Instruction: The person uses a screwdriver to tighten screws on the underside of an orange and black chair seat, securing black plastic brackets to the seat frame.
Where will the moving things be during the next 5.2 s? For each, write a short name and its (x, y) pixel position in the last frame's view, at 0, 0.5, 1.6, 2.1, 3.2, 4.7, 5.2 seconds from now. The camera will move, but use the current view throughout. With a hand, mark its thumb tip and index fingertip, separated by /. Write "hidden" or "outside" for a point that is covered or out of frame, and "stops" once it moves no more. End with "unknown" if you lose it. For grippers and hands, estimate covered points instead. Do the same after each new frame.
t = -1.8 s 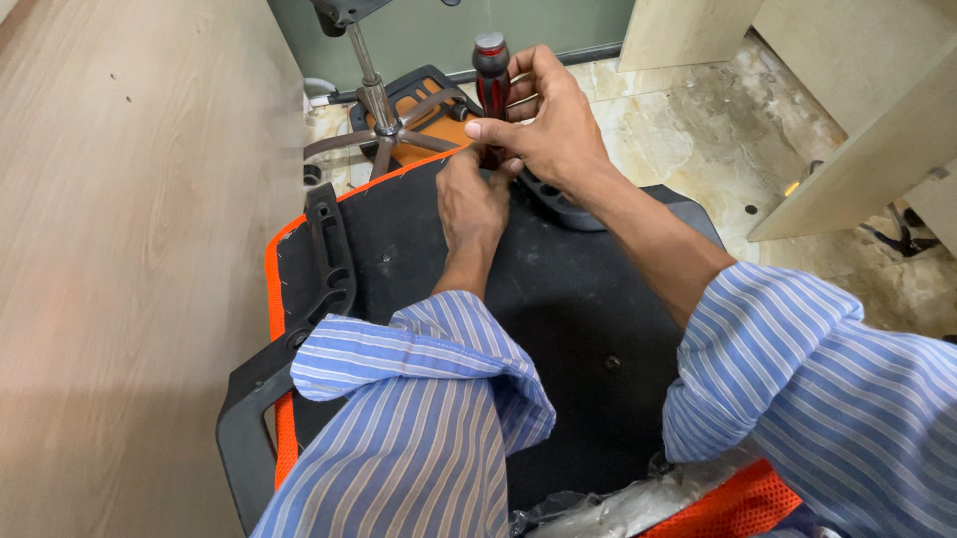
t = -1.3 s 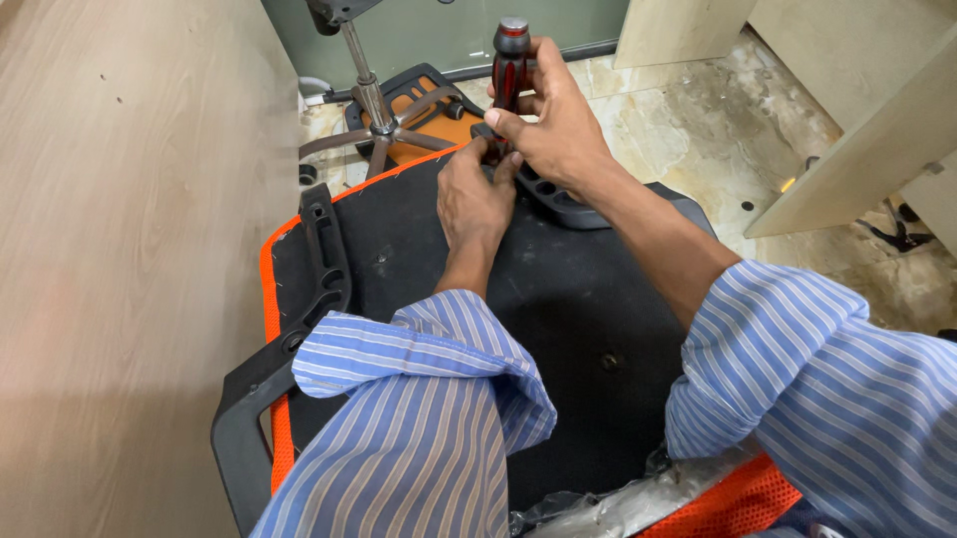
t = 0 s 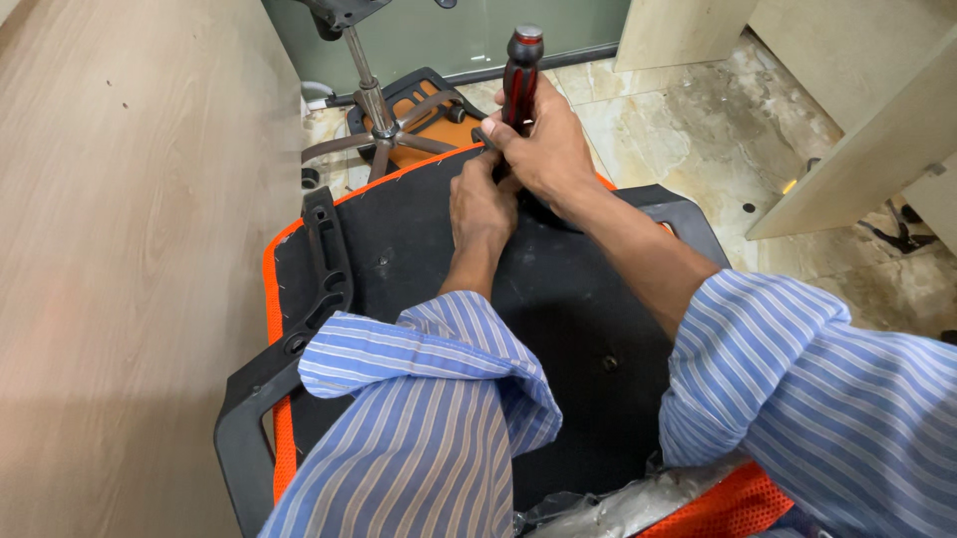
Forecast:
left hand: (511, 172)/(507, 154) (513, 190)/(512, 187) (514, 194)/(510, 185) (516, 189)/(511, 183) (524, 194)/(509, 184) (518, 191)/(510, 180) (504, 196)/(507, 168)
right hand: (488, 132)/(498, 102) (491, 129)/(504, 87) (494, 129)/(504, 98) (482, 126)/(503, 70) (490, 114)/(518, 61) (485, 126)/(518, 74) (481, 123)/(509, 90)

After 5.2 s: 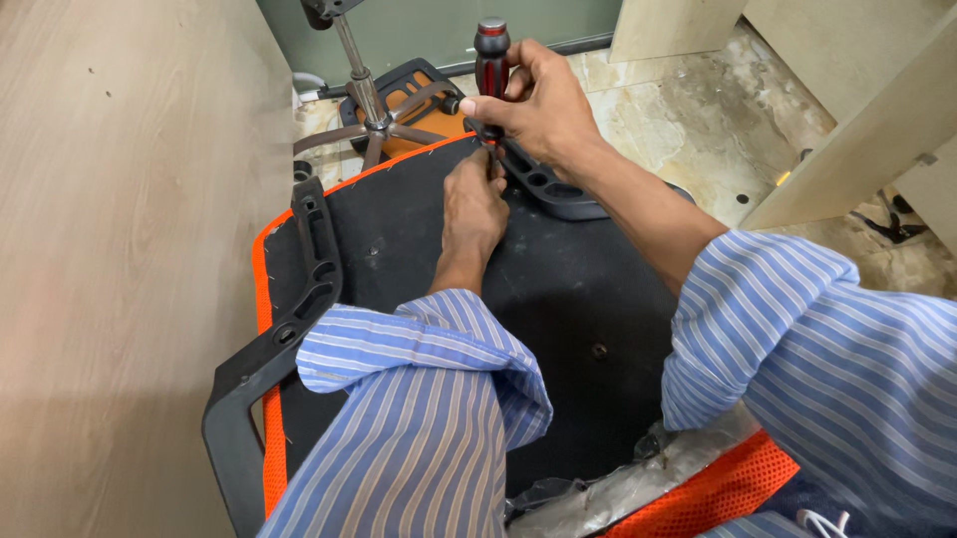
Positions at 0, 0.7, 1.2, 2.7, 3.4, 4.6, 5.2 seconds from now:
red and black screwdriver: (490, 82) (488, 88) (493, 91) (466, 90) (486, 84) (487, 87) (484, 92)
left hand: (494, 185)/(497, 156) (486, 179)/(496, 162) (482, 186)/(498, 171) (490, 174)/(485, 168) (486, 164)/(485, 146) (496, 169)/(493, 151) (495, 173)/(494, 165)
right hand: (469, 109)/(497, 75) (473, 111)/(488, 60) (476, 116)/(478, 70) (471, 106)/(467, 59) (471, 107)/(476, 53) (477, 107)/(482, 58) (467, 117)/(478, 67)

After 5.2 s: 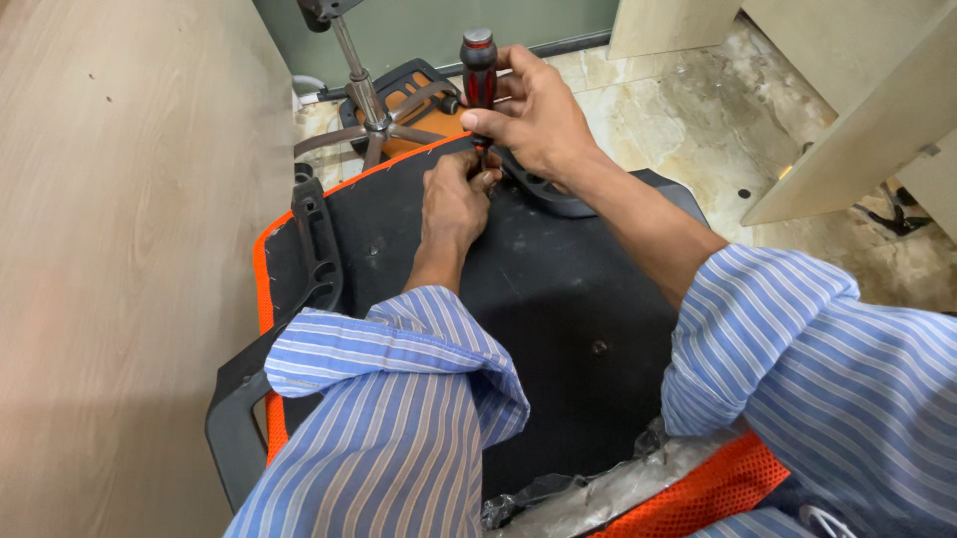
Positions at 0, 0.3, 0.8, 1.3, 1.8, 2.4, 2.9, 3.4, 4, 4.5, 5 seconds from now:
red and black screwdriver: (480, 94) (489, 97) (483, 93) (485, 84) (488, 78) (496, 66) (490, 78) (508, 59) (512, 74) (496, 82) (506, 76)
right hand: (464, 119)/(474, 69) (457, 127)/(477, 50) (461, 118)/(481, 52) (460, 102)/(485, 62) (488, 95)/(487, 45) (492, 81)/(501, 27) (473, 110)/(510, 32) (485, 71)/(497, 23) (471, 90)/(509, 51) (482, 102)/(486, 21) (486, 91)/(500, 18)

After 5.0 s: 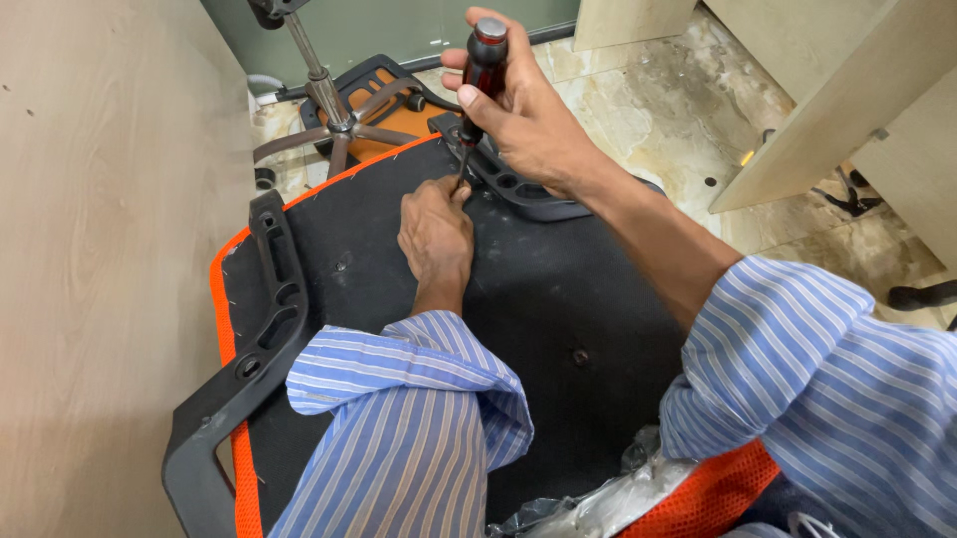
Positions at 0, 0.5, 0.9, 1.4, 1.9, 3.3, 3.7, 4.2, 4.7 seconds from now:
red and black screwdriver: (480, 81) (481, 86) (486, 79) (488, 83) (476, 86) (490, 68) (484, 72) (467, 73) (465, 95)
right hand: (460, 96)/(472, 20) (450, 100)/(477, 13) (446, 96)/(483, 26) (437, 90)/(498, 9) (430, 93)/(471, 7) (467, 70)/(502, 19) (462, 77)/(486, 26) (444, 76)/(463, 10) (455, 62)/(478, 13)

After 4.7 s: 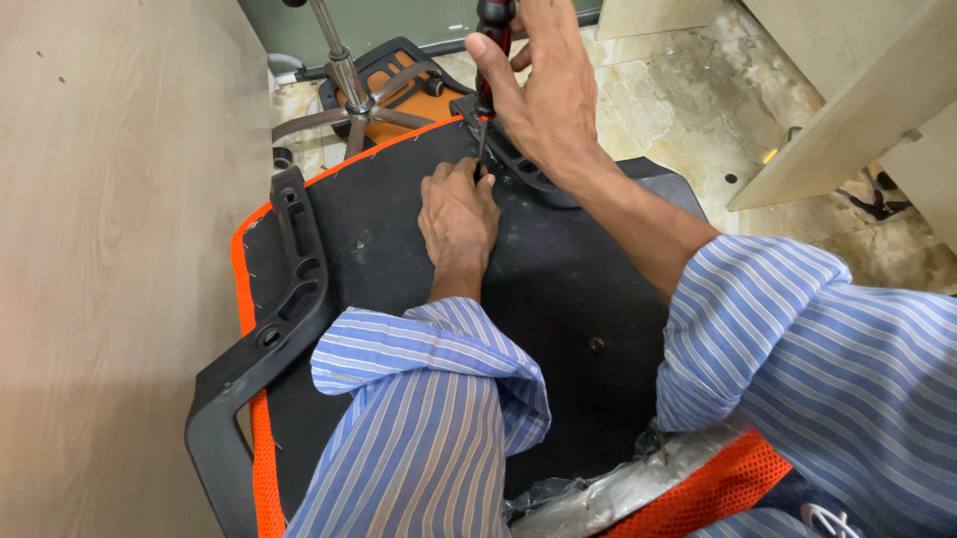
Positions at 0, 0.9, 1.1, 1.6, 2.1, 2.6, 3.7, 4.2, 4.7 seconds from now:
red and black screwdriver: (486, 75) (485, 56) (479, 83) (490, 85) (478, 92) (458, 63) (487, 97) (488, 98) (480, 103)
right hand: (478, 40)/outside (466, 44)/(495, 22) (463, 37)/(487, 35) (464, 48)/(500, 22) (459, 58)/(480, 24) (452, 70)/(454, 16) (462, 74)/(498, 45) (463, 50)/(498, 24) (459, 48)/(489, 51)

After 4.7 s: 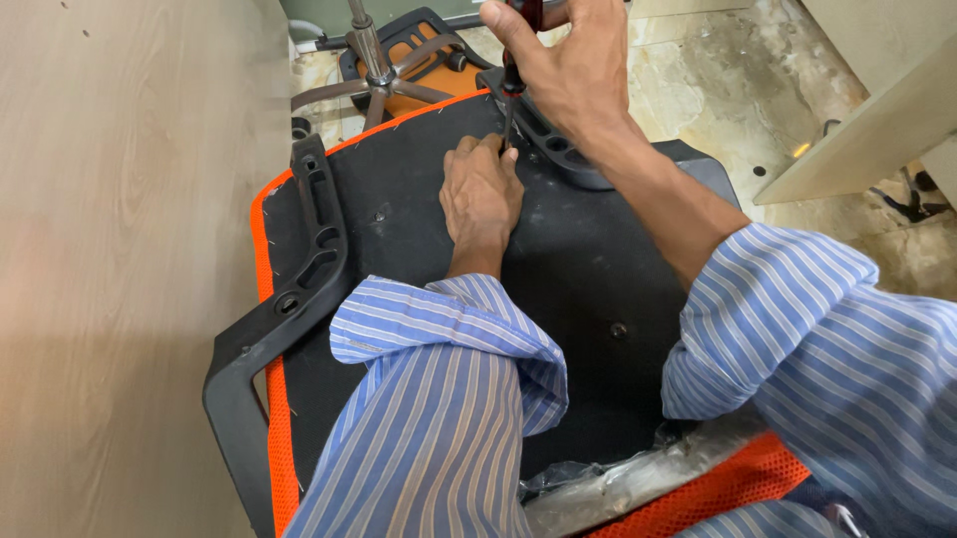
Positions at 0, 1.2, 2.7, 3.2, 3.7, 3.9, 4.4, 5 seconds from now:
red and black screwdriver: (513, 69) (517, 66) (505, 52) (507, 45) (501, 54) (509, 61) (514, 57) (506, 63)
right hand: (495, 7)/(526, 11) (498, 17)/outside outside outside (490, 12)/outside (488, 28)/(516, 17) (497, 12)/(523, 20) (487, 40)/(489, 20)

